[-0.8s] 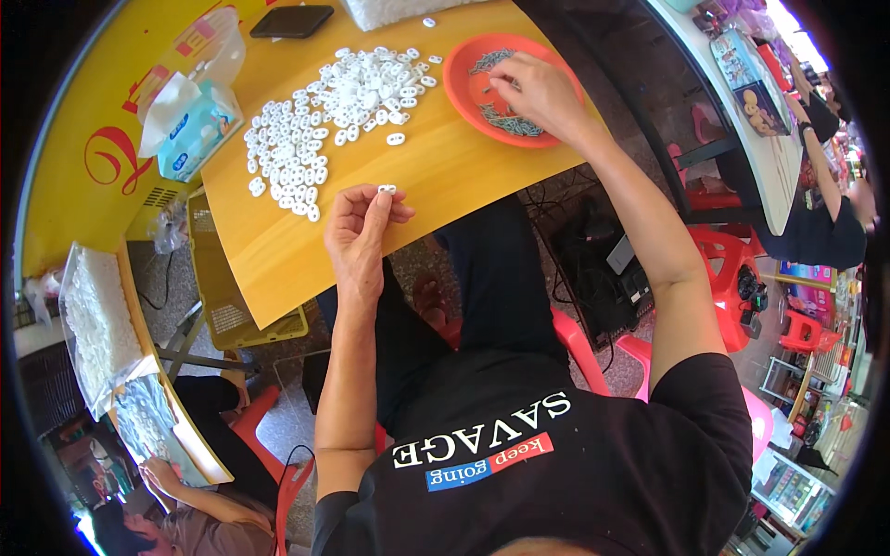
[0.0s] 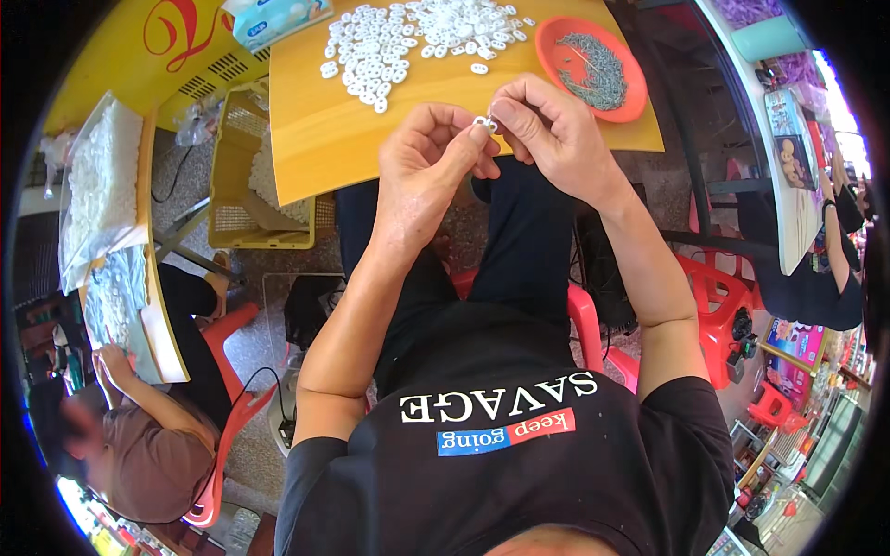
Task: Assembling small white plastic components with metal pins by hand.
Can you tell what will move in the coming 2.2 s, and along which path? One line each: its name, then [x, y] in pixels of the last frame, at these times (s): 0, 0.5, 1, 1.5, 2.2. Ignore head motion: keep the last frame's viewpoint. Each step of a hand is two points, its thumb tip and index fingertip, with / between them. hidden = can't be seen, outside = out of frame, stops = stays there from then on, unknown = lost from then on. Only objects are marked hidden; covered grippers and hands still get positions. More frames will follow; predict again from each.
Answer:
small metal pin: [489, 118] [490, 131] stops
right hand: [498, 107]/[497, 114] [499, 121]/[502, 125] [501, 129]/[506, 129] [502, 121]/[508, 122] [497, 126]/[501, 131]

